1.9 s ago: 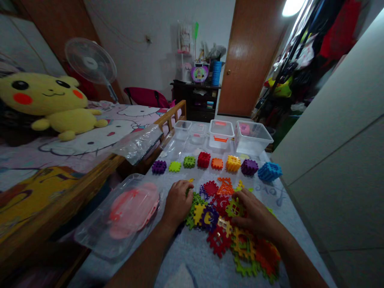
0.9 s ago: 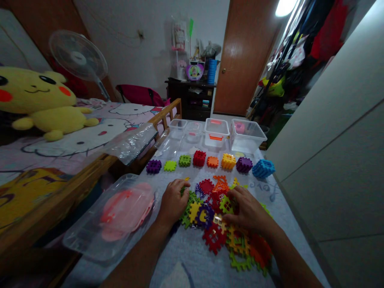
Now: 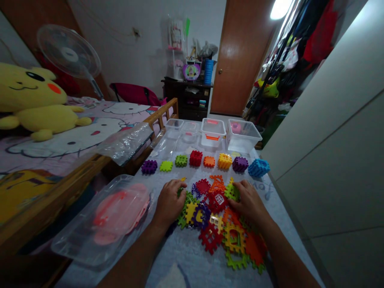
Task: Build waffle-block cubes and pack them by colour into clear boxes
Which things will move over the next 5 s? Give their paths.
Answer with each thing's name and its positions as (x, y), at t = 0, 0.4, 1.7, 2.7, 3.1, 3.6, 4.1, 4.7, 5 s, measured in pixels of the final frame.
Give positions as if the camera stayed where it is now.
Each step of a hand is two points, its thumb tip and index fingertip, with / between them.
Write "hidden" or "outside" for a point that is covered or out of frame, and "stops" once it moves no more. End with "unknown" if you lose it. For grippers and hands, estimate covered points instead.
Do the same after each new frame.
lime triangular waffle piece: (232, 192) (232, 191) (223, 199) (216, 191) (169, 165) stops
left hand: (183, 190)/(187, 188) (184, 190)/(187, 188) (223, 209)/(222, 198) (211, 198)/(214, 186) (166, 172)/(171, 162) (163, 171)/(168, 162) (165, 170)/(170, 163) (164, 172)/(172, 161) (171, 174)/(178, 161)
right hand: (230, 198)/(231, 187) (229, 196)/(231, 184) (242, 185)/(240, 179) (243, 184)/(241, 180) (244, 185)/(242, 181) (243, 184)/(241, 181) (243, 185)/(241, 182) (245, 184)/(243, 181) (248, 186)/(245, 183)

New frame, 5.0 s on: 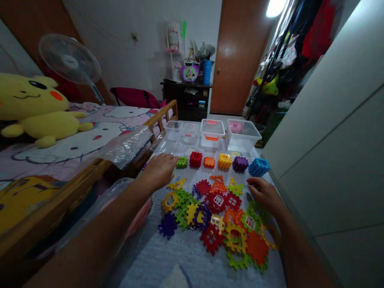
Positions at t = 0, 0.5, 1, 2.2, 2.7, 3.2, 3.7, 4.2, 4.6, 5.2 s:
lime waffle piece with white window: (250, 222) (250, 222) (250, 222) (250, 222) hidden hidden hidden (235, 207) (235, 200) (220, 195)
solid orange waffle piece: (257, 247) (257, 247) (257, 247) hidden (204, 187) hidden hidden hidden (208, 189) hidden
left hand: (171, 176)/(179, 163) (195, 208)/(198, 196) (198, 219)/(200, 199) (232, 231)/(237, 229) (199, 193)/(205, 185) (198, 196)/(202, 186) (204, 196)/(205, 194) (199, 187)/(202, 177) (208, 192)/(213, 183) (217, 206)/(222, 185)
right hand: (249, 185)/(246, 183) (252, 196)/(253, 197) (245, 201)/(245, 196) (237, 196)/(235, 190) (232, 202)/(230, 193) (230, 200)/(229, 191) (234, 197)/(231, 183) (239, 215)/(228, 198) (236, 210)/(229, 192) (219, 204)/(219, 181)

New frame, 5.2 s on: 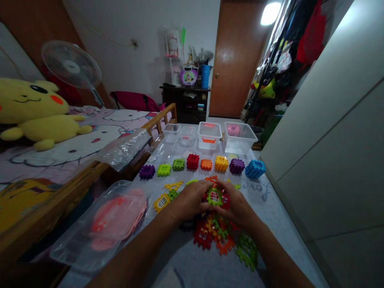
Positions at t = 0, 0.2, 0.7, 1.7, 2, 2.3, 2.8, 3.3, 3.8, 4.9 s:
lime waffle piece with white window: (214, 196) (214, 198) (211, 199) (164, 167) stops
lime waffle piece with white window: hidden hidden hidden hidden hidden hidden hidden (242, 217) (239, 210) (203, 194)
left hand: (213, 208)/(217, 187) (210, 209)/(214, 192) (208, 209)/(214, 191) (161, 174)/(165, 162) (162, 174)/(165, 162) (162, 174)/(166, 163) (161, 176)/(167, 161) (198, 195)/(202, 187) (195, 200)/(202, 197) (201, 204)/(202, 185)
right hand: (214, 206)/(215, 183) (214, 208)/(213, 186) (217, 208)/(214, 194) (223, 198)/(224, 180) (223, 198)/(223, 180) (224, 197)/(223, 180) (226, 196)/(225, 179) (241, 202)/(241, 200) (236, 217)/(230, 204) (221, 213)/(217, 197)

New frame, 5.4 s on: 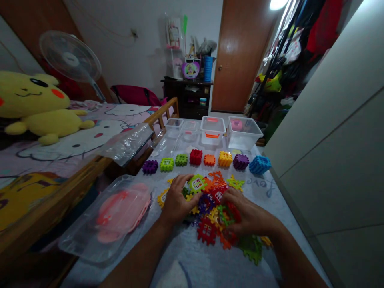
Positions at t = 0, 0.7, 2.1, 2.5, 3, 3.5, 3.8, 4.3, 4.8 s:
lime waffle piece with white window: (197, 183) (176, 172) (167, 162) (167, 162) hidden hidden hidden hidden hidden
lime waffle piece with white window: (196, 181) (196, 181) (198, 179) (198, 180) (173, 162) (169, 161) (169, 162) (169, 161) (165, 161)
green open-frame waffle piece: (226, 215) (224, 192) stops
left hand: (198, 192)/(194, 177) (178, 177)/(173, 167) (196, 188)/(196, 180) (197, 188)/(196, 180) (172, 170)/(175, 159) (163, 166)/(170, 158) (163, 166)/(171, 158) (164, 166)/(173, 155) (177, 210)/(187, 188)
right hand: (229, 229)/(222, 208) (225, 196)/(223, 187) stops

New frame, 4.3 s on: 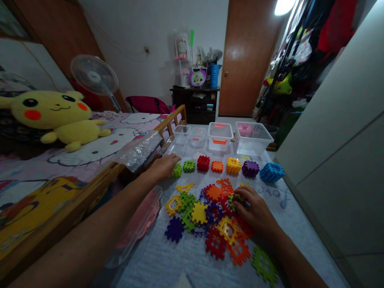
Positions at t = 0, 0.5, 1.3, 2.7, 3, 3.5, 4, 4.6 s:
green square waffle piece: hidden (189, 211) (194, 212) (204, 224) (217, 203) (218, 206) (222, 202) (201, 204)
green square waffle piece: hidden hidden hidden (200, 198) (201, 199) (203, 199) (204, 205) (196, 197)
solid yellow waffle piece: (199, 212) (199, 212) (202, 211) hidden (215, 211) hidden hidden hidden
left hand: (172, 172)/(181, 162) (185, 219)/(195, 195) (194, 221)/(203, 201) (195, 206)/(200, 202) (195, 206)/(199, 203) (197, 201)/(202, 201) (189, 204)/(201, 199) (185, 194)/(193, 190)
right hand: (237, 202)/(233, 195) (235, 203)/(232, 197) (227, 221)/(221, 199) (212, 225)/(200, 215) (224, 203)/(225, 206) (218, 214)/(220, 202) (223, 206)/(221, 192) (205, 216)/(203, 200)

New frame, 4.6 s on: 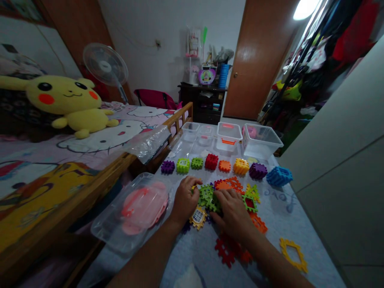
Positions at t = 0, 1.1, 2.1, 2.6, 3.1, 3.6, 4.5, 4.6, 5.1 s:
green square waffle piece: (209, 201) (214, 202) (196, 159) stops
green square waffle piece: (205, 193) (205, 193) (207, 193) (207, 193) (202, 193) (198, 193) (200, 199) stops
left hand: (195, 189)/(203, 186) (196, 191)/(203, 183) (208, 199)/(206, 185) (207, 200)/(206, 185) (208, 196)/(207, 185) (196, 196)/(201, 188) (194, 192)/(200, 192) (194, 192)/(201, 190) (200, 201)/(201, 192)
right hand: (213, 212)/(212, 197) (216, 210)/(213, 191) (196, 165)/(194, 151) (196, 166)/(194, 150) (217, 195)/(208, 189) (225, 188)/(222, 182) (219, 195)/(216, 179) stops

